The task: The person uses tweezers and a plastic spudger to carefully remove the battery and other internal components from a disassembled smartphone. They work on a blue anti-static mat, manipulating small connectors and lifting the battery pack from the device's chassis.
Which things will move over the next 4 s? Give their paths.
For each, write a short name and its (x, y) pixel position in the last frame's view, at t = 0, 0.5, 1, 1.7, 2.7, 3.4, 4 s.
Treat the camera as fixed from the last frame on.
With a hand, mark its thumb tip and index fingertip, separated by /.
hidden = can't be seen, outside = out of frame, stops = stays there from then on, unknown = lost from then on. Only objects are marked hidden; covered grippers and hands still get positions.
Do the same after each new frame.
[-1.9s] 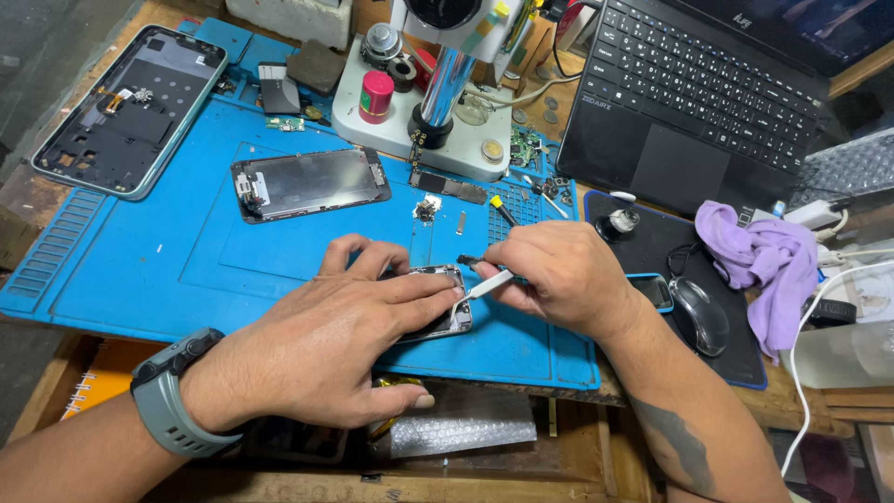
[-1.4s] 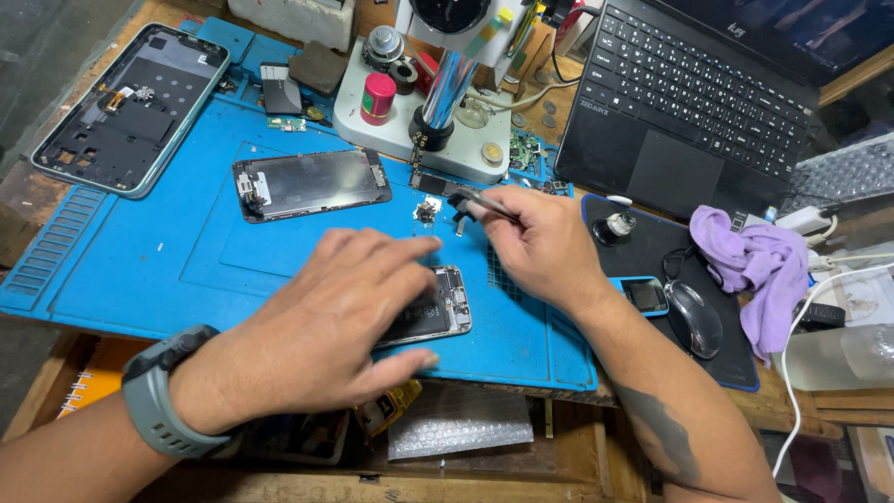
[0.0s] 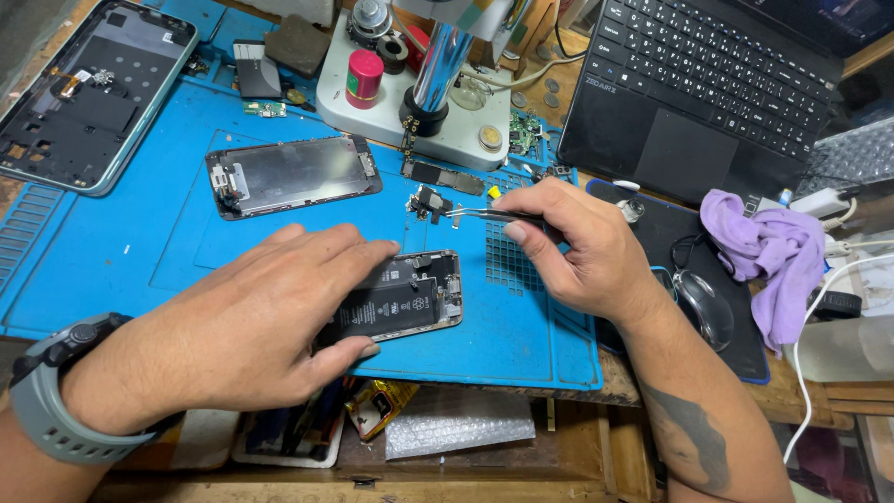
opened smartphone chassis with battery: (386, 299) (358, 276) (350, 277) (347, 276) (345, 276) (350, 277) (355, 279)
curved metal tweezers: (511, 217) (502, 249) (488, 267) (481, 268) (481, 267) (499, 294) (498, 227)
left hand: (363, 353)/(386, 250) (337, 327)/(359, 225) (352, 323)/(362, 221) (353, 325)/(340, 234) (352, 326)/(327, 253) (348, 332)/(361, 229) (358, 320)/(360, 223)
right hand: (512, 229)/(506, 207) (496, 263)/(500, 245) (480, 282)/(489, 262) (473, 281)/(485, 261) (473, 284)/(486, 264) (497, 317)/(502, 292) (500, 234)/(499, 219)

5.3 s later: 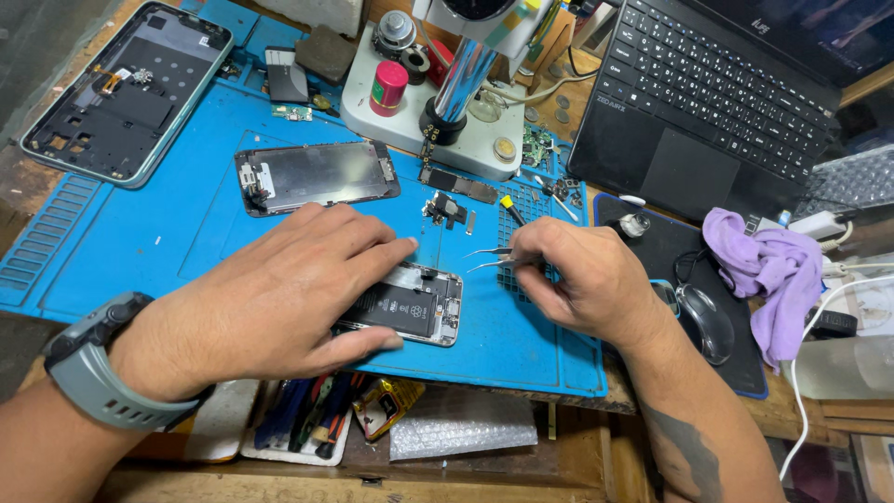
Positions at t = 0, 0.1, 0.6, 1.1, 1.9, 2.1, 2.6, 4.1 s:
opened smartphone chassis with battery: (391, 303) (391, 303) (377, 300) (338, 161) (339, 156) (334, 149) (336, 151) (389, 307)
curved metal tweezers: (518, 257) (518, 255) (529, 236) (462, 341) (345, 341) (348, 318) (391, 306) (530, 221)
left hand: (392, 345)/(404, 246) (392, 351)/(405, 242) (380, 274)/(359, 268) (309, 134)/(307, 146) (303, 131)/(303, 142) (299, 127)/(299, 138) (293, 128)/(295, 143) (392, 288)/(391, 263)
right hand: (519, 268)/(519, 252) (518, 267)/(521, 251) (515, 241)/(530, 219) (441, 427)/(390, 296) (330, 336)/(342, 321) (347, 326)/(351, 307) (372, 305)/(364, 291) (524, 235)/(521, 214)

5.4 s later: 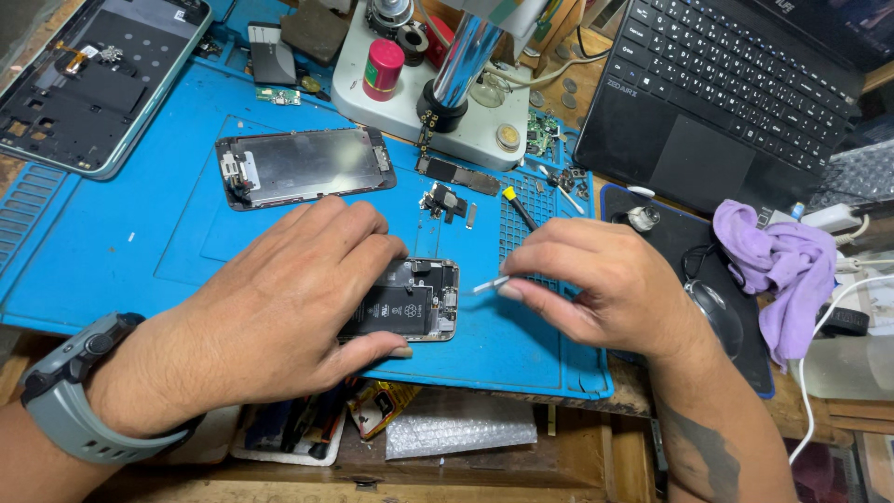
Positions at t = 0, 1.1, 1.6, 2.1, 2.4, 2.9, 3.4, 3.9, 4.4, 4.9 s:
opened smartphone chassis with battery: (388, 302) (387, 307) (384, 306) (388, 307) (385, 305) (387, 306) (386, 307) (397, 312) stops
curved metal tweezers: (514, 277) (512, 259) (503, 258) (508, 258) (508, 259) (508, 262) (506, 266) (506, 261) stops
left hand: (396, 355)/(391, 253) (392, 355)/(387, 259) (394, 354)/(386, 256) (390, 356)/(387, 257) (392, 357)/(388, 259) (394, 356)/(391, 255) (391, 355)/(388, 257) (392, 352)/(421, 263) (407, 359)/(439, 270) (404, 356)/(439, 280)
right hand: (508, 293)/(511, 275) (507, 270)/(498, 258) (491, 265)/(500, 253) (490, 268)/(496, 257) (486, 269)/(492, 255) (487, 268)/(490, 260) (485, 272)/(491, 264) (484, 270)/(487, 261) (482, 280)/(487, 262) (484, 277)/(491, 255)

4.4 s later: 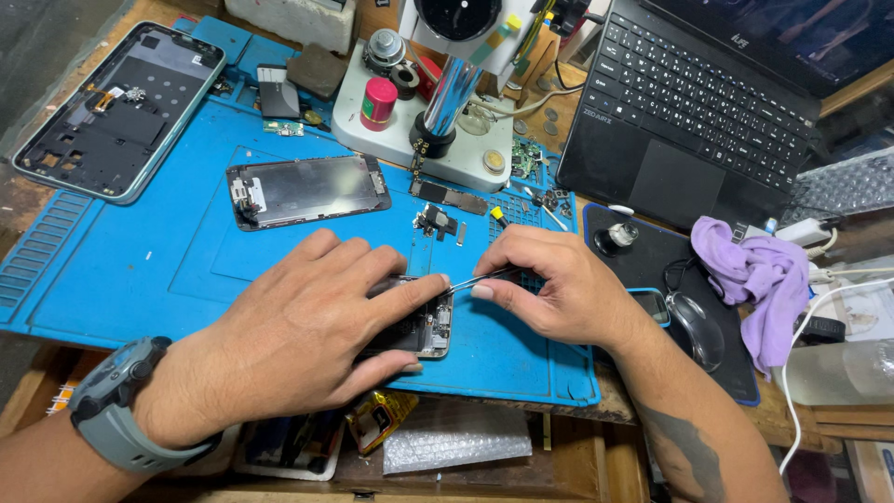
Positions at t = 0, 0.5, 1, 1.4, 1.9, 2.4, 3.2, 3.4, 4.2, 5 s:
curved metal tweezers: (503, 272) (499, 271) (585, 233) (545, 247) (541, 254) (523, 237) (512, 278) (508, 277) (484, 288) (480, 290)
left hand: (409, 370)/(439, 284) (406, 367)/(439, 294) (413, 369)/(444, 293) (405, 367)/(442, 294) (410, 367)/(441, 297) (413, 372)/(419, 271) (412, 375)/(415, 297) (411, 376)/(413, 307) (410, 373)/(428, 310) (408, 375)/(421, 302)
right hand: (479, 294)/(483, 277) (480, 291)/(486, 270) (583, 240)/(582, 222) (562, 236)/(554, 229) (552, 245)/(548, 238) (536, 218)/(529, 222) (520, 291)/(516, 274) (511, 291)/(503, 269) (482, 302)/(469, 280) (478, 305)/(465, 287)

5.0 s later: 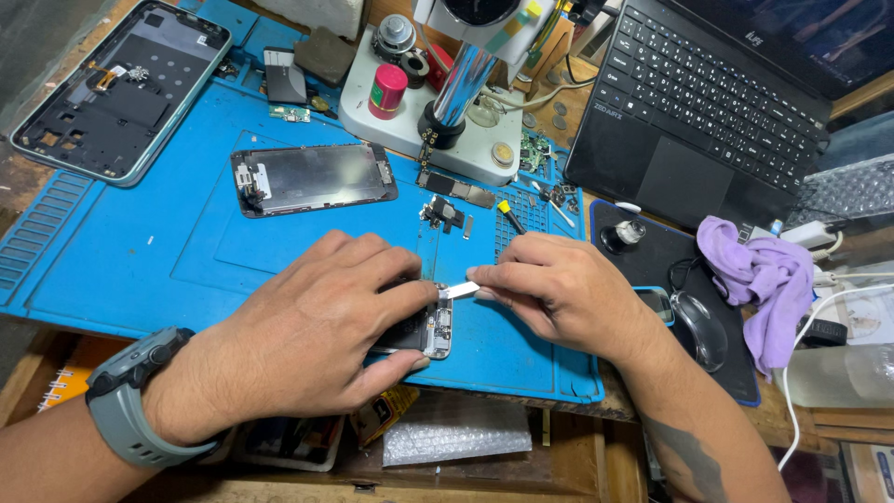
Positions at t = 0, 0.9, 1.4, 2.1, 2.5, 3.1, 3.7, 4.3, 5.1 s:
curved metal tweezers: (489, 284) (486, 285) (482, 289) (482, 287) (481, 287) (479, 286) (478, 286) (476, 286) (470, 284)
left hand: (417, 368)/(431, 295) (414, 368)/(398, 282) (412, 368)/(394, 286) (416, 373)/(430, 297) (417, 373)/(427, 302) (411, 368)/(402, 291) (411, 368)/(395, 291) stops

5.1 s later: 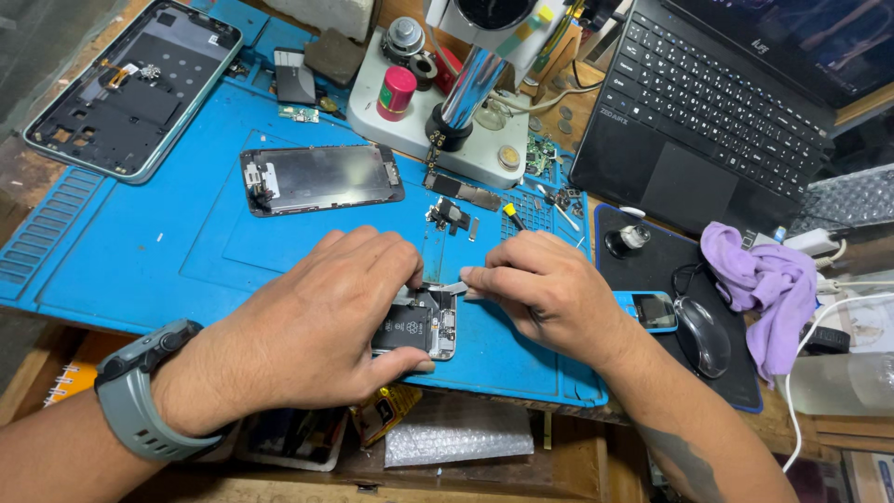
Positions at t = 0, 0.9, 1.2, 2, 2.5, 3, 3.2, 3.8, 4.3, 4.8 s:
curved metal tweezers: (481, 284) (481, 284) (480, 285) (477, 283) (477, 279) (474, 277) (474, 276) (475, 274) (472, 276) (495, 268)
left hand: (419, 368)/(407, 289) (420, 368)/(408, 292) (420, 370)/(409, 293) (421, 366)/(407, 295) (422, 370)/(410, 295) (422, 371)/(412, 293) (423, 368)/(414, 293) (429, 371)/(444, 301) (430, 373)/(445, 311) (413, 367)/(441, 262)
right hand: (491, 297)/(468, 280) (494, 295)/(469, 280) (491, 296)/(470, 280) (489, 290)/(465, 277) (484, 288)/(463, 275) (482, 287)/(464, 274) (497, 286)/(464, 274) (475, 284)/(462, 271) (473, 289)/(456, 276) (503, 286)/(464, 276)

